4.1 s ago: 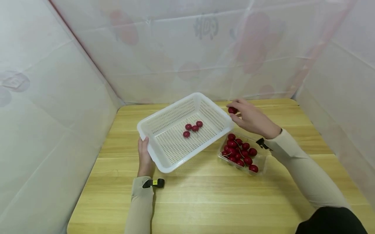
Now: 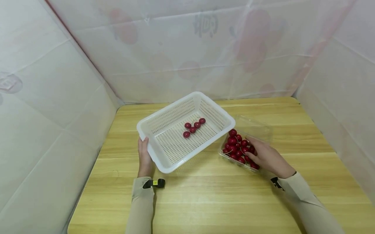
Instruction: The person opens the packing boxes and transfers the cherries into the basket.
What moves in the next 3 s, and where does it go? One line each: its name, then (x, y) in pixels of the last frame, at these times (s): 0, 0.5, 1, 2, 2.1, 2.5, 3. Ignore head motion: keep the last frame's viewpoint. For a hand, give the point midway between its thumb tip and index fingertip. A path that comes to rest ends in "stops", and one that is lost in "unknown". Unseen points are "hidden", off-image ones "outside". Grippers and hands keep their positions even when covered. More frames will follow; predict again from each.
dark red cherry: (250, 149) (250, 148) (249, 146) (258, 122) (254, 119) (233, 111) hidden
right hand: (250, 146) (248, 146) (246, 147) (256, 123) (253, 119) (232, 113) unknown

